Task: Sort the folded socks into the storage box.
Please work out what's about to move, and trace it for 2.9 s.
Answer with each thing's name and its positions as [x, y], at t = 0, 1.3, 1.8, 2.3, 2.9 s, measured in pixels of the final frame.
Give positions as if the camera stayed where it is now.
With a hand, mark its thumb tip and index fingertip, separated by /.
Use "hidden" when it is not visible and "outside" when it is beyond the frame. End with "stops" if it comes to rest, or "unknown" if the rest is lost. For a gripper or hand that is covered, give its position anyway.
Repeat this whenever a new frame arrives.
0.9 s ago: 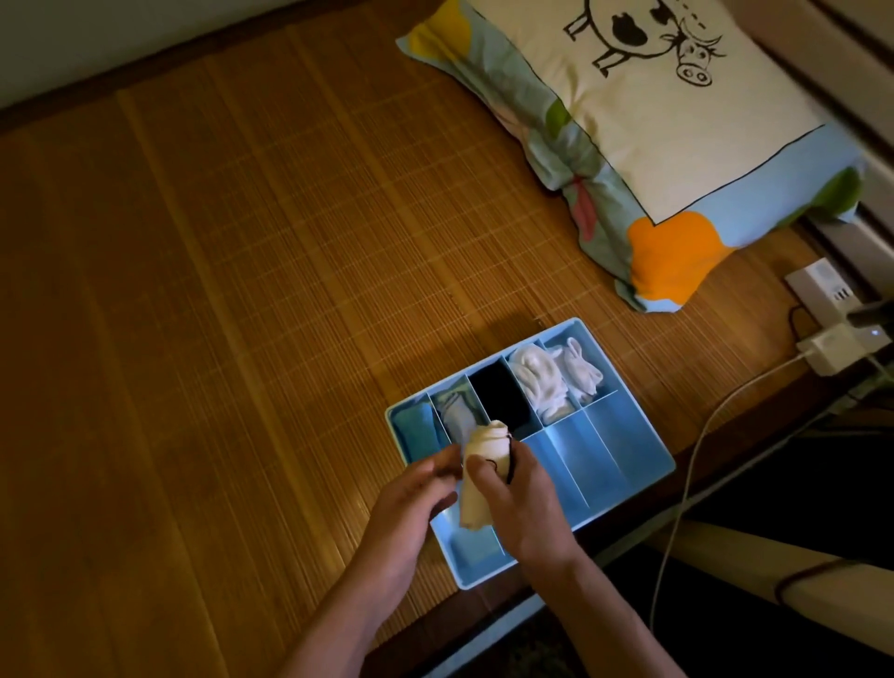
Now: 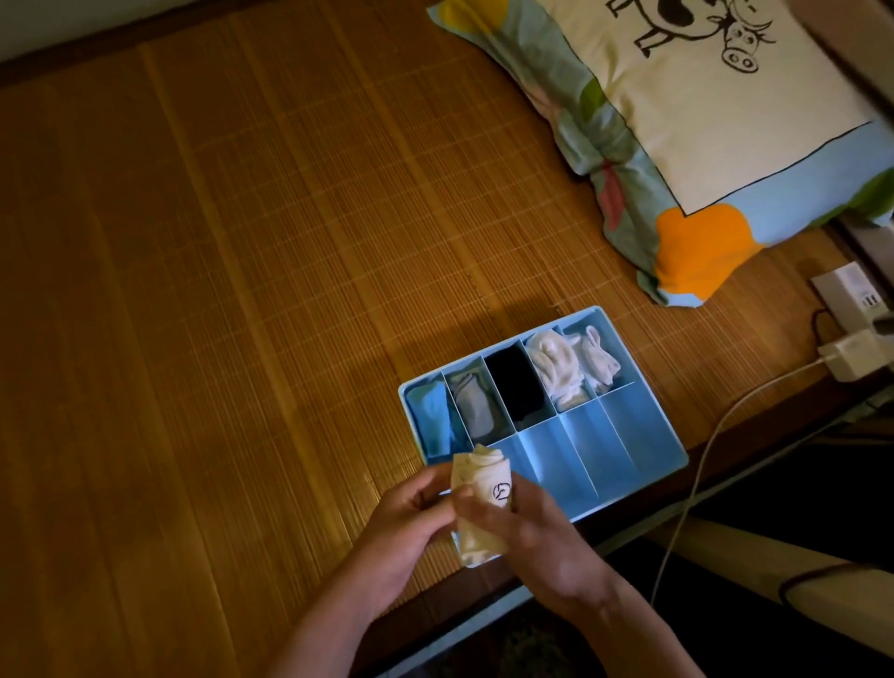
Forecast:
folded white sock with red and black stripes: [481, 503] [453, 486] [450, 498] [468, 501] [468, 501]
light blue divided storage box: [542, 426] [542, 426] [542, 426] [530, 430] [472, 422]
left hand: [474, 487]/[480, 467] [379, 452]/[412, 454] [410, 442]/[434, 446] [441, 443]/[418, 420] [389, 453]/[371, 437]
right hand: [459, 491]/[443, 478] [457, 498]/[465, 478] [466, 500]/[451, 473] [642, 393]/[652, 378] [549, 341]/[555, 312]

